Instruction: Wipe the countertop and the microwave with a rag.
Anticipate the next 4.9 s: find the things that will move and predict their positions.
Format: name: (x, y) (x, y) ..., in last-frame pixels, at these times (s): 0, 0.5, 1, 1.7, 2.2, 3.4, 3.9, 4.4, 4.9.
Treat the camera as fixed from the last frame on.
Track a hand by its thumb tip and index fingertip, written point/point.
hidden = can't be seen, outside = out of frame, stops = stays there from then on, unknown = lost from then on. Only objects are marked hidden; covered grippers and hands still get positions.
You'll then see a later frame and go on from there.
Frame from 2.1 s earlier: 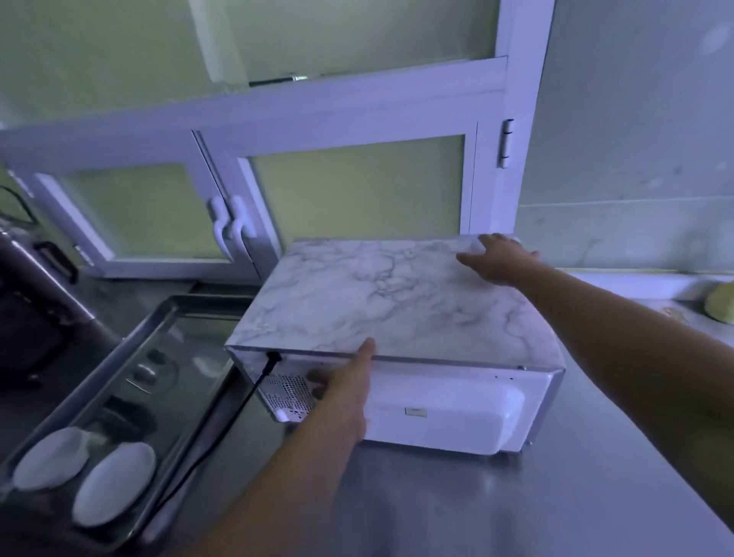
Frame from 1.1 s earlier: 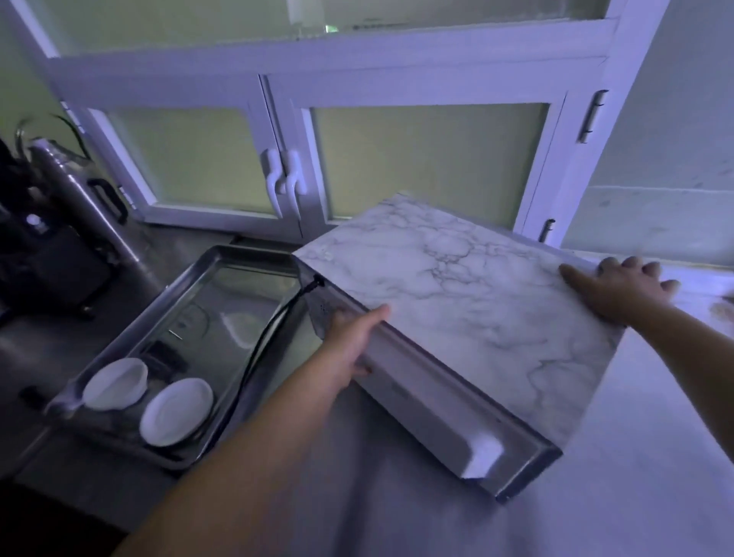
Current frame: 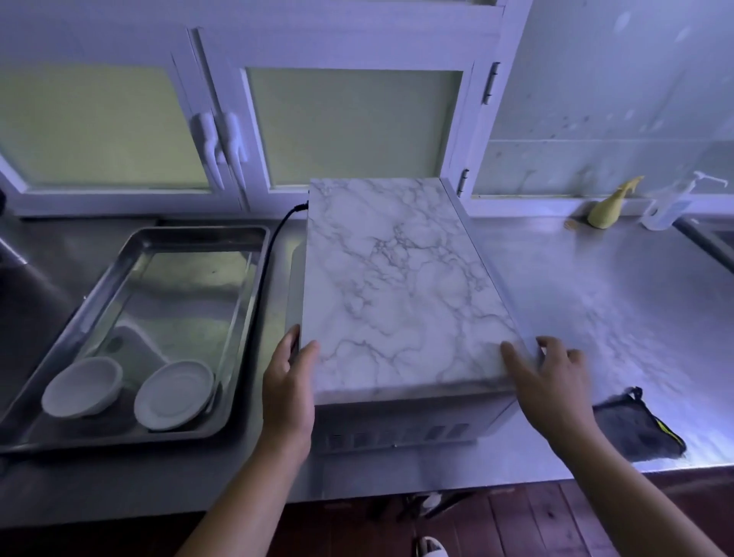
marble-topped microwave: (401, 310) (399, 303) (417, 253) (415, 246) stops
dark gray rag: (637, 430) (637, 430) (637, 430) (637, 430) (622, 427) (470, 385) (473, 416) (498, 399) (520, 365)
left hand: (319, 345)/(320, 319) (307, 341)/(306, 319) (345, 267)/(348, 253) (391, 258)/(392, 245) (513, 392)/(534, 390) (474, 388)/(479, 373) (465, 398)/(463, 378) (484, 406)/(505, 380) (484, 336)/(498, 308)
right hand: (505, 345)/(533, 341) (497, 325)/(497, 311) (499, 263)/(500, 252) (516, 267)/(513, 252) (630, 426)/(655, 416) (498, 401)/(513, 359) (469, 451)/(492, 419) (504, 415)/(530, 361) (510, 366)/(514, 360)

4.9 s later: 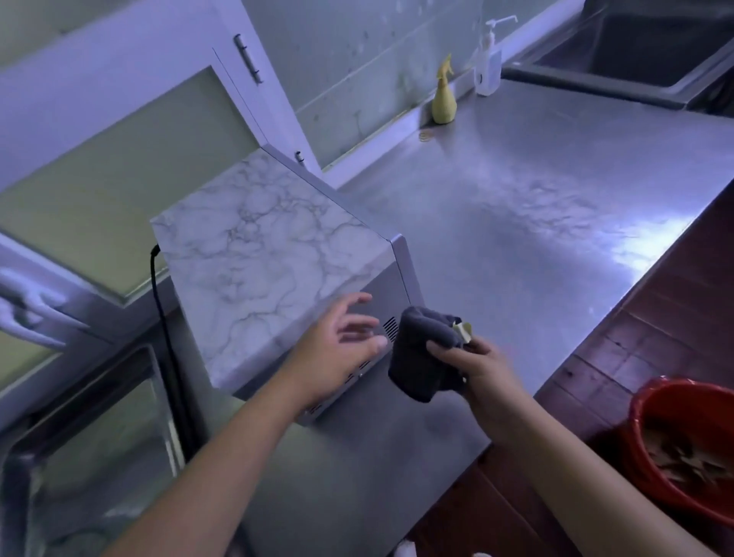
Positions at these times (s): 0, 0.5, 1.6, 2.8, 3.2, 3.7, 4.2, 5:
dark gray rag: (424, 353) (398, 257) (380, 260) (414, 368) (349, 292) (408, 331) (367, 331) (398, 350)
left hand: (381, 339)/(375, 302) (318, 246)/(317, 226) stops
right hand: (422, 350)/(426, 336) (399, 279)/(415, 244) (386, 281)/(392, 251) (416, 367)/(415, 352) (356, 288)/(365, 285) (403, 335)/(412, 336) (370, 328)/(392, 320) (405, 346)/(415, 342)

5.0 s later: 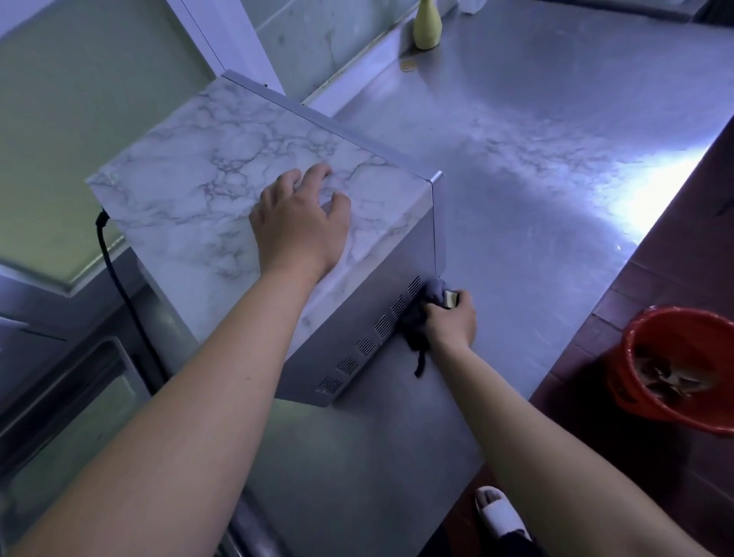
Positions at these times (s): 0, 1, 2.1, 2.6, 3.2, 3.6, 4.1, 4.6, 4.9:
dark gray rag: (424, 312) (383, 260) (396, 376) (370, 350) (389, 347) (401, 355) (318, 354) (370, 363) (378, 368)
left hand: (334, 191)/(327, 168) (291, 264)/(283, 224) (287, 261)/(280, 227) (287, 262)/(280, 228) (285, 257)/(280, 225) stops
right hand: (430, 307)/(439, 301) (385, 286)/(390, 271) (410, 386)/(399, 379) (375, 334)/(393, 326) (396, 351)/(407, 347) (409, 339)/(424, 344) (317, 346)/(336, 315) (378, 364)/(387, 354) (389, 361)/(397, 354)

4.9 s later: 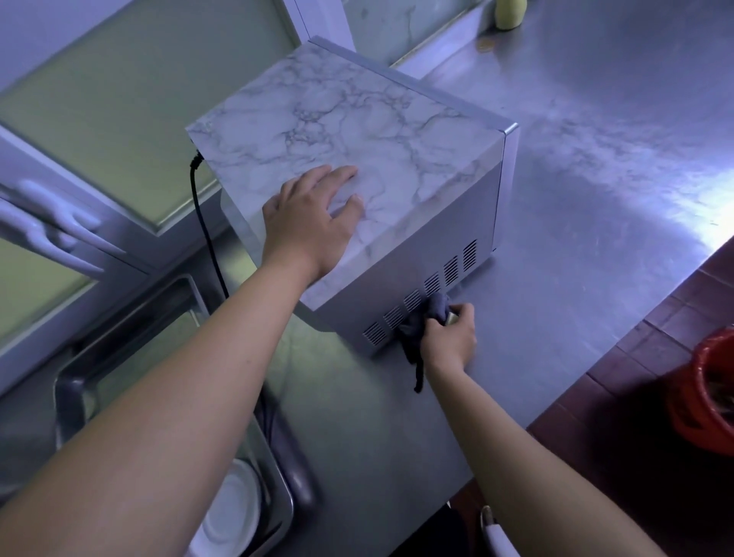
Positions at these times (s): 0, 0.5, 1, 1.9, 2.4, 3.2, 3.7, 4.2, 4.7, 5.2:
dark gray rag: (423, 326) (433, 322) (374, 266) (397, 343) (347, 312) (382, 362) (322, 320) (383, 358) (498, 258) (422, 328)
left hand: (354, 194)/(351, 169) (354, 193)/(352, 169) (354, 193)/(352, 166) (353, 193)/(353, 169) (339, 196)/(348, 170) (336, 195)/(348, 170) (337, 194)/(347, 170) (337, 193)/(348, 170) (335, 189)/(349, 169) (333, 188)/(347, 171)
right hand: (435, 321)/(443, 316) (441, 335)/(447, 296) (390, 284)/(382, 269) (420, 364)/(409, 337) (350, 326)/(338, 325) (398, 371)/(380, 357) (340, 320)/(341, 304) (400, 353)/(411, 352) (507, 250)/(521, 245) (437, 312)/(446, 315)

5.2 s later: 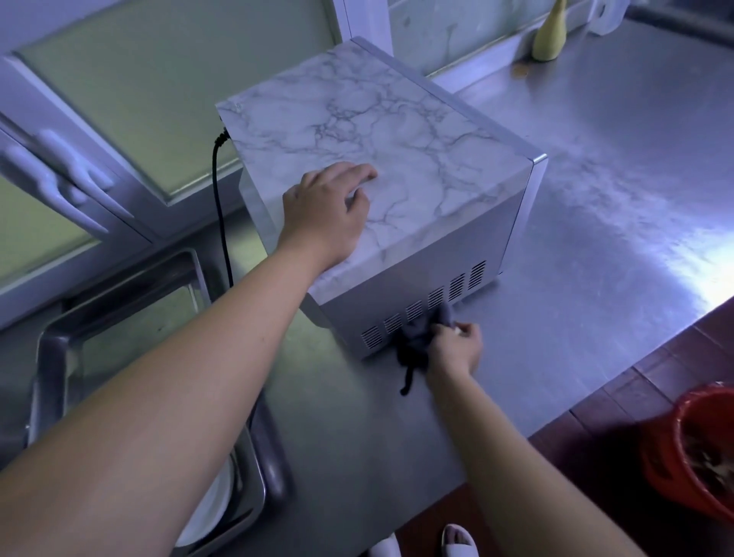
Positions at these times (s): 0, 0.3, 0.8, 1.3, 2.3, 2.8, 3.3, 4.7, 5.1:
marble-topped microwave: (378, 195) (378, 195) (378, 195) (378, 195) (378, 195) (364, 209) (359, 216) (422, 251) (427, 251)
dark gray rag: (420, 339) (354, 383) (524, 361) (631, 274) (635, 254) stops
left hand: (358, 188)/(374, 173) (356, 189)/(374, 175) (359, 195)/(366, 181) (530, 234)/(558, 228) (404, 216)/(345, 278) (341, 214)/(320, 277) (334, 230)/(312, 273) (255, 246)/(247, 259) (343, 349)/(281, 321)
right hand: (436, 325)/(445, 329) (368, 373)/(379, 370) (534, 345)/(551, 340) (632, 263)/(628, 248) (493, 46)/(491, 84) (344, 67)/(349, 58) (317, 63)/(332, 51) (549, 121)/(570, 110) (521, 202)/(505, 192)

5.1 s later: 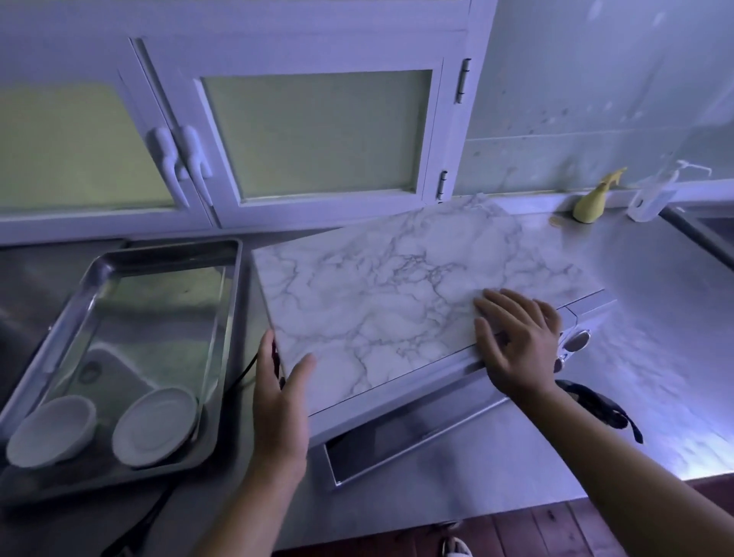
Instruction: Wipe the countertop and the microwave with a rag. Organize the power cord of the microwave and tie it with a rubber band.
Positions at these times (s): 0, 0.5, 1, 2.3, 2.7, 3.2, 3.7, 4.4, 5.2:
marble-topped microwave: (419, 327) (420, 297) (414, 262) (420, 255) (420, 255) (420, 255) (420, 255) (381, 253) (386, 238)
steel tray with two white dishes: (132, 356) (132, 356) (132, 356) (169, 332) (129, 346) (119, 351) (139, 339) stops
left hand: (313, 360)/(281, 323) (298, 294)/(282, 271) (300, 240)/(295, 225) (117, 448)/(133, 448) (40, 459)/(43, 454) outside/(3, 458) (246, 347)/(247, 340) (314, 247)/(263, 276) (302, 255)/(269, 262)
right hand: (482, 316)/(477, 305) (459, 285)/(453, 269) (434, 241)/(432, 230) (263, 379)/(267, 377) (215, 406)/(222, 407) (175, 440)/(179, 451) (409, 355)/(411, 357) (511, 240)/(520, 250) (511, 258)/(518, 265)

